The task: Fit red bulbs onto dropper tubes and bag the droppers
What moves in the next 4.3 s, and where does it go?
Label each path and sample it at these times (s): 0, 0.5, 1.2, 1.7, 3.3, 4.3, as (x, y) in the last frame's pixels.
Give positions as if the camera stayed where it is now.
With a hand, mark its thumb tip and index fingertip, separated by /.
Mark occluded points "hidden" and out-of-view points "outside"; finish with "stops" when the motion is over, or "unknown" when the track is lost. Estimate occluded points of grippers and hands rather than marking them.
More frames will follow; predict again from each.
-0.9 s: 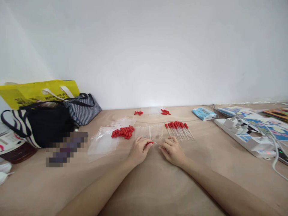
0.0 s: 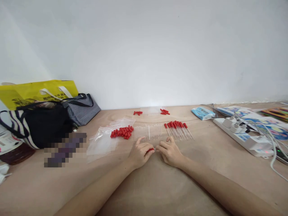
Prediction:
red rubber bulb: (150, 150) (150, 149) (169, 125) (168, 125) hidden hidden
clear dropper tube: (159, 150) (159, 149) (172, 132) (170, 132) hidden hidden
red rubber bulb: hidden hidden hidden hidden (128, 136) (149, 144)
left hand: (153, 150)/(154, 152) (152, 149)/(153, 151) (146, 145)/(146, 141) (146, 146)/(146, 147) (133, 134)/(130, 136) (150, 145)/(152, 145)
right hand: (159, 149)/(156, 151) (156, 149)/(154, 150) (171, 129)/(171, 130) (169, 130)/(170, 132) unknown

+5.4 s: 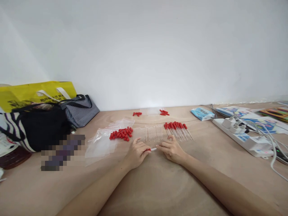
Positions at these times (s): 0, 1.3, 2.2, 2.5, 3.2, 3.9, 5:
red rubber bulb: (148, 150) (148, 147) (169, 126) hidden hidden hidden hidden
clear dropper tube: (156, 148) (157, 147) (173, 133) hidden hidden hidden hidden
clear dropper tube: hidden hidden hidden hidden (160, 132) (164, 139) (158, 145)
left hand: (150, 150)/(151, 152) (146, 149)/(149, 142) (151, 161)/(155, 150) (151, 161)/(155, 150) (126, 129)/(124, 130) (125, 125)/(123, 128) (149, 148)/(152, 145)
right hand: (162, 147)/(156, 149) (159, 148)/(157, 148) (171, 129)/(172, 131) (163, 129)/(165, 132) (161, 129)/(163, 133) (164, 141)/(168, 145) (161, 147)/(159, 148)

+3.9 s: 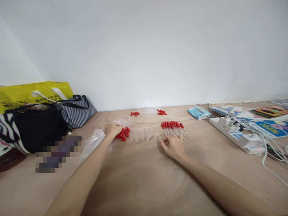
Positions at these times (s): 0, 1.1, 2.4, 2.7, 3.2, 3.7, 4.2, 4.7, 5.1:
red rubber bulb: hidden (145, 146) (145, 150) (145, 151) (145, 149) (144, 150) (148, 143) (169, 123) (168, 124)
clear dropper tube: (161, 139) (155, 145) (155, 148) (154, 151) (154, 149) (153, 150) (157, 145) (173, 131) (172, 131)
left hand: (122, 126)/(120, 128) (146, 147)/(149, 145) (148, 151)/(148, 153) (148, 152)/(148, 154) (148, 151)/(149, 150) (146, 149)/(144, 154) (146, 152)/(147, 142) (144, 150)/(146, 148) (144, 150)/(146, 149)
right hand: (161, 140)/(164, 144) (157, 146)/(156, 147) (159, 147)/(154, 150) (156, 150)/(154, 152) (154, 150)/(151, 150) (154, 150)/(153, 150) (158, 144)/(157, 144) (171, 128)/(171, 126) (169, 127)/(169, 127)

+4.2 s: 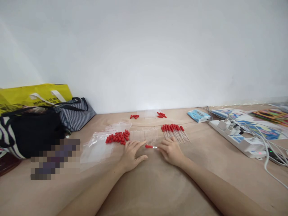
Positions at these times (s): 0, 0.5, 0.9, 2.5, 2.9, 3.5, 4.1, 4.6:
red rubber bulb: (149, 146) (170, 126) (169, 126) hidden hidden hidden hidden hidden
clear dropper tube: (158, 148) (174, 134) (173, 134) hidden hidden hidden hidden hidden
red rubber bulb: hidden hidden hidden hidden (126, 126) (141, 147) (144, 148) (145, 152)
clear dropper tube: hidden hidden hidden (164, 140) (163, 140) (152, 145) (153, 148) (154, 151)
left hand: (147, 155)/(148, 146) (145, 154)/(146, 152) (145, 154)/(146, 152) unknown
right hand: (159, 147)/(158, 148) (172, 131)/(172, 129) (170, 130)/(170, 130) (163, 142)/(167, 146) (163, 142)/(166, 146) (155, 148)/(152, 147) (155, 150)/(150, 149) (158, 150)/(152, 152)

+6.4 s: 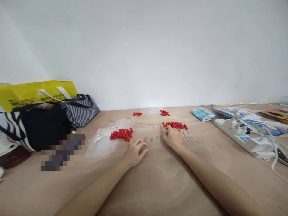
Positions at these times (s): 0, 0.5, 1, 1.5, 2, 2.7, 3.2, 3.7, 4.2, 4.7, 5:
clear dropper tube: hidden hidden (158, 133) (159, 133) (162, 138) (158, 146) (157, 147) (157, 150) stops
left hand: (147, 150)/(147, 147) (148, 150)/(148, 150) (133, 127)/(129, 129) (133, 125)/(128, 126) (147, 151)/(150, 148) (148, 147)/(151, 147) (149, 147)/(151, 149) (150, 150)/(151, 153) (150, 152)/(151, 154) (151, 153)/(152, 156) (152, 152)/(154, 154)
right hand: (166, 132)/(166, 130) (163, 131)/(163, 133) (160, 131)/(161, 132) (160, 129)/(162, 133) (166, 141)/(159, 138) (161, 147)/(158, 147) (160, 149)/(157, 149) (161, 149)/(157, 151) (159, 150)/(157, 152) stops

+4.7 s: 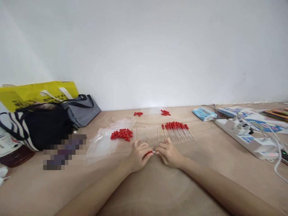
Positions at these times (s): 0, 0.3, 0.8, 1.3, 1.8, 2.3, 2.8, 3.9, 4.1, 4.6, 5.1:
red rubber bulb: (149, 153) (149, 152) (162, 126) (164, 127) hidden hidden hidden hidden hidden hidden hidden
clear dropper tube: (158, 152) (158, 152) (168, 133) (167, 134) hidden hidden hidden hidden hidden hidden hidden
red rubber bulb: hidden hidden hidden hidden hidden hidden (135, 126) (149, 144) (149, 144) (148, 151) (149, 153)
clear dropper tube: hidden hidden hidden hidden hidden (157, 132) (164, 135) (158, 145) (157, 145) (157, 151) (158, 153)
left hand: (151, 153)/(153, 156) (153, 152)/(154, 154) (147, 148)/(147, 147) (149, 152)/(148, 155) (148, 152)/(147, 154) (130, 131)/(131, 133) (136, 128)/(136, 128) (148, 145)/(152, 143) (149, 145)/(152, 145) (152, 151)/(152, 154) (153, 154)/(153, 157)
right hand: (157, 152)/(156, 154) (158, 150)/(156, 154) (165, 133)/(164, 131) (166, 130)/(167, 131) (157, 131)/(161, 133) (158, 131)/(160, 133) (165, 135)/(164, 135) (161, 146)/(159, 147) (161, 147)/(159, 148) (160, 151)/(158, 153) (158, 152)/(157, 155)

